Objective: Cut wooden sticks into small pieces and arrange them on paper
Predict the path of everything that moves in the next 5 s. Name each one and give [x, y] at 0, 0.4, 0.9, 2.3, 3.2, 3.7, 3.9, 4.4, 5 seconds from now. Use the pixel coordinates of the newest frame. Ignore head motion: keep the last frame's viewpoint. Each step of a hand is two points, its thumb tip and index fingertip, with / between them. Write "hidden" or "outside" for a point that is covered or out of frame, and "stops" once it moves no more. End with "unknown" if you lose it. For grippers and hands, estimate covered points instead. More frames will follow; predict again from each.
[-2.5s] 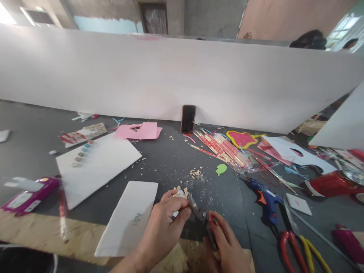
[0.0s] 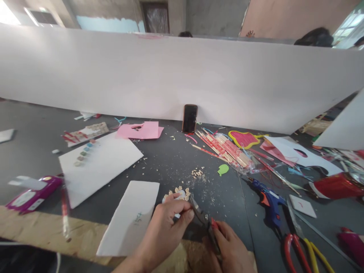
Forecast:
red-handled pruning shears: [206, 222] [207, 220] [208, 221] [210, 219] [228, 217] [231, 217] [232, 217] [235, 217] [235, 222]
left hand: [189, 209]/[190, 224] [188, 207]/[191, 219] [188, 207]/[191, 219] [188, 205]/[191, 212] [186, 160]/[190, 159] [178, 139]/[176, 136] [182, 142]/[181, 139] [197, 164]/[199, 168] [199, 169]/[199, 173]
right hand: [212, 242]/[204, 230] [215, 243]/[206, 223] [215, 243]/[208, 226] [215, 237]/[213, 226] [222, 232]/[221, 227] unknown

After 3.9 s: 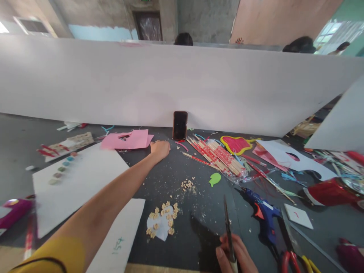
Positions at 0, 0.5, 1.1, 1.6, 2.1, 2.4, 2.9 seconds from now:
red-handled pruning shears: [223, 235] [227, 235] [226, 242] [213, 231] [211, 236] stops
short wooden stick piece: hidden hidden hidden [177, 211] [174, 215] [172, 218] [173, 219]
left hand: [172, 151]/[171, 147] [187, 175]/[189, 179] [187, 181]/[187, 186] [188, 207]/[190, 215] [184, 214]/[187, 223] [187, 216]/[188, 225] [186, 222]/[187, 227]

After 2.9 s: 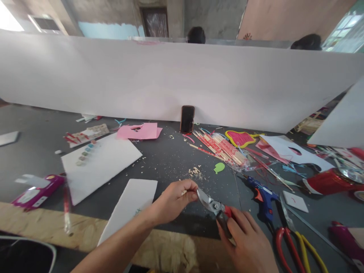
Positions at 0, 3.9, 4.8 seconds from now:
red and yellow scissors: [289, 231] [289, 231] [288, 245]
blue hot glue gun: [264, 196] [262, 194] [250, 203]
right hand: [222, 224]/[224, 224] [264, 202]/[272, 198] [289, 248]/[294, 248]

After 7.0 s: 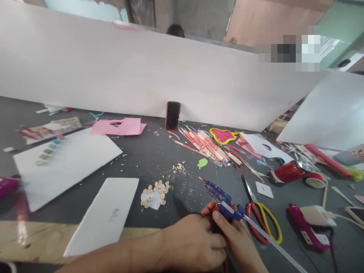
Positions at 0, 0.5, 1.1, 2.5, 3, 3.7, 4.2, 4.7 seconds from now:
red and yellow scissors: [256, 209] [256, 209] [256, 209] hidden hidden [203, 214] [189, 207] [190, 207]
blue hot glue gun: [224, 203] [224, 204] [236, 192] [226, 187] stops
left hand: [220, 255]/[215, 254] [197, 208]/[206, 205] [178, 201]/[188, 202] [159, 171]/[165, 168] [161, 174]/[162, 177] [169, 179]/[169, 179] [171, 183]/[170, 180] [175, 186]/[173, 183]
right hand: [214, 211]/[208, 209] [214, 208]/[210, 217] [240, 188]/[225, 189] unknown

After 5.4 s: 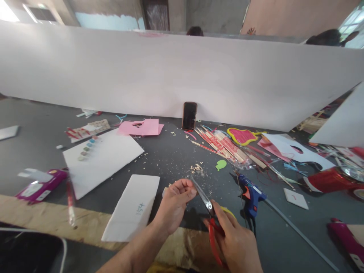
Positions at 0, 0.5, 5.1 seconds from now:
red and yellow scissors: [214, 213] [246, 218] [228, 223]
left hand: [198, 189]/[193, 187] [193, 180]/[200, 182] [169, 197]/[173, 178]
right hand: [211, 221]/[211, 201] [237, 222]/[243, 206] [227, 234]/[229, 216]

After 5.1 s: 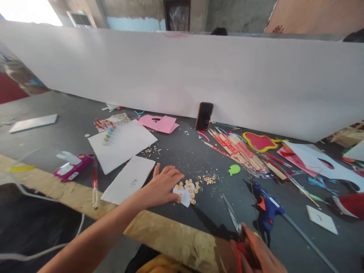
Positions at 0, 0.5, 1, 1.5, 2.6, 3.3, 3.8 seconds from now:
red and yellow scissors: [240, 232] [240, 233] [238, 233] [250, 218] [238, 198] stops
small white paper with wooden flower pieces: [185, 193] [188, 191] [189, 183] [187, 183] [192, 187] [193, 186] [184, 184]
left hand: [180, 196]/[185, 177] [185, 198]/[189, 177] [186, 188]/[189, 172] [180, 175]/[184, 164] [200, 187]/[199, 182] [202, 183]/[200, 183] [192, 169]/[191, 172]
right hand: [238, 244]/[241, 225] [239, 246]/[241, 225] [237, 243]/[239, 223] [254, 229]/[254, 211] [209, 184]/[205, 176] [207, 179]/[205, 175] [208, 180]/[204, 176]

